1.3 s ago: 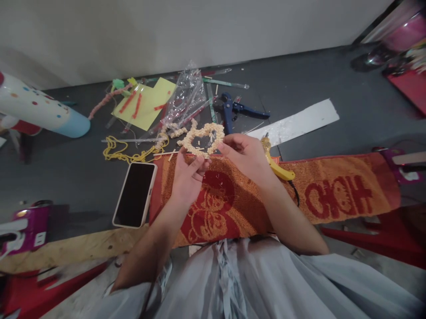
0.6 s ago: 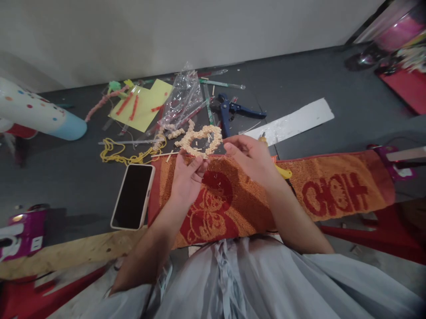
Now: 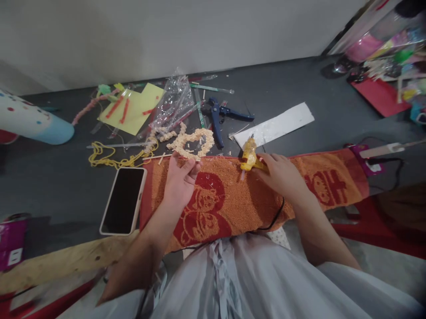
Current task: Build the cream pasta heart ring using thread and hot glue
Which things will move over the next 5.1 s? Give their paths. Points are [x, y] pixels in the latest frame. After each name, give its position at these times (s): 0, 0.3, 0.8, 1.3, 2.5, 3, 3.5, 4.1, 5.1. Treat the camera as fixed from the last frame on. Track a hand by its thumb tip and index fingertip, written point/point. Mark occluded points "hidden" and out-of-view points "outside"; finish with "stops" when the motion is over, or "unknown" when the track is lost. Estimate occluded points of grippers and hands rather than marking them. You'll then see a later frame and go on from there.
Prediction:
cream pasta heart ring: [195, 144] [194, 143] [190, 142] [192, 143] [195, 144] [195, 144] [192, 144] [195, 146] [203, 148]
yellow hot glue gun: [251, 157] [270, 149] [243, 174] [236, 173] [244, 172] [245, 171] [259, 172] [249, 159] [253, 155]
right hand: [254, 169]/[256, 158] [273, 156]/[267, 163] [236, 189]/[235, 194] [230, 188]/[230, 192] [239, 185]/[238, 191] [240, 185]/[236, 188] [252, 187]/[249, 191] [239, 169]/[245, 145] [213, 157]/[210, 136]

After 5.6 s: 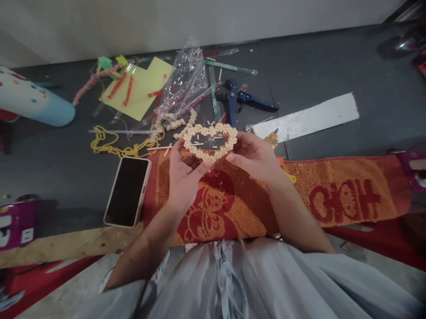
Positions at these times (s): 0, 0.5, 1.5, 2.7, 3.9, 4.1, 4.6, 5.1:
right hand: [225, 155]/[222, 138] [221, 146]/[228, 154] [221, 144]/[229, 153] [222, 148]/[226, 155] [222, 148]/[230, 159] [223, 148]/[230, 159] [221, 152]/[231, 161] [221, 149]/[228, 159]

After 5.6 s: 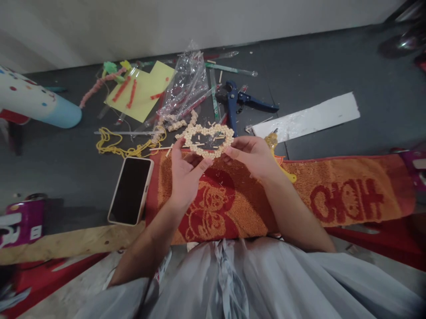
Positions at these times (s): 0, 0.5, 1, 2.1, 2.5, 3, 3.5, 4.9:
cream pasta heart ring: [208, 141] [211, 144] [218, 169] [209, 142] stops
left hand: [212, 161]/[186, 137] [212, 164]/[186, 139] [215, 180]/[204, 163] [212, 160]/[199, 147] [213, 158]/[200, 148] [214, 159]/[203, 145] [208, 157]/[191, 130] [212, 158]/[189, 129]
right hand: [221, 149]/[225, 152] [223, 157]/[221, 147] [232, 163]/[222, 151] [223, 153]/[224, 148] [221, 151]/[225, 151] [225, 147]/[223, 147] [224, 148]/[220, 142] [223, 151]/[223, 123]

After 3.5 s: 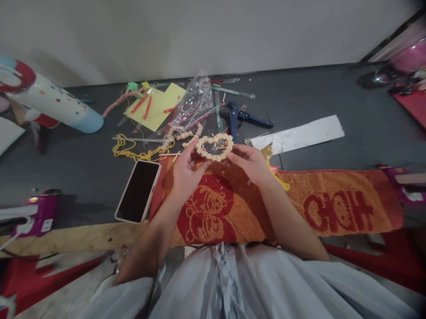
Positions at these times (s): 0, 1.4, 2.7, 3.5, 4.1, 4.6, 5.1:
cream pasta heart ring: [215, 146] [214, 147] [214, 147] [212, 144] [220, 152] [221, 155] [225, 160]
left hand: [211, 162]/[198, 139] [215, 164]/[197, 138] [213, 165]/[195, 137] [202, 158]/[193, 145] [206, 160]/[199, 145] [207, 161]/[202, 145] [211, 165]/[207, 149]
right hand: [226, 155]/[222, 150] [225, 158]/[226, 134] [229, 156]/[228, 131] [230, 150]/[227, 134] [233, 158]/[234, 155] [236, 161]/[236, 152] [239, 152]/[233, 150]

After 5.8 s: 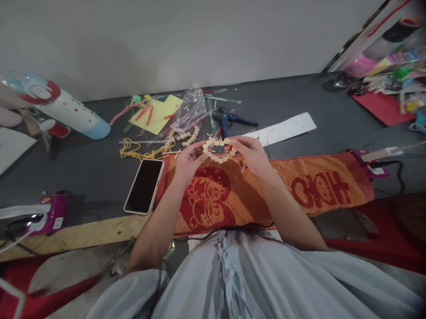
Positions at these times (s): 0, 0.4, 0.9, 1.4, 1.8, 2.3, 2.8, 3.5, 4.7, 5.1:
cream pasta heart ring: [220, 149] [219, 148] [218, 147] [216, 147] [215, 145] [210, 141] [206, 138] [205, 136] [198, 134] [203, 135]
left hand: [209, 155]/[204, 143] [208, 152]/[203, 143] [206, 152]/[202, 142] [207, 153]/[202, 142] [207, 153]/[200, 142] [199, 148]/[192, 139] [197, 145]/[193, 143] [194, 144]/[190, 142] [190, 143]/[181, 138] [195, 146]/[186, 137]
right hand: [229, 140]/[225, 142] [237, 137]/[228, 147] [234, 141]/[230, 142] [230, 139]/[230, 140] [237, 130]/[237, 136] [278, 115]/[280, 117] [218, 152]/[214, 137] [215, 150]/[214, 151] [255, 121]/[249, 120] [217, 143]/[212, 144]

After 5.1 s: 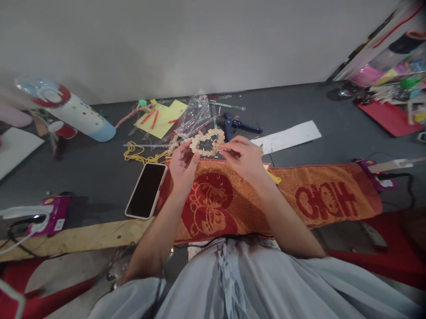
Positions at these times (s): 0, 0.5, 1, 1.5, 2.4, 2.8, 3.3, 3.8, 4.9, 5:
cream pasta heart ring: [208, 142] [214, 145] [212, 145] [206, 142] [218, 150] [213, 147] [207, 142] stops
left hand: [199, 153]/[190, 143] [206, 156]/[198, 146] [205, 155]/[197, 145] [196, 151]/[189, 145] [210, 162]/[209, 152] [206, 158]/[199, 146] [196, 151]/[189, 145] stops
right hand: [222, 150]/[216, 150] [221, 155]/[215, 159] [223, 156]/[220, 160] [257, 132]/[254, 137] [222, 157]/[219, 161] [233, 153]/[229, 157] [237, 149]/[237, 152] [217, 151]/[225, 160] [258, 129]/[255, 130] [251, 133]/[244, 130]

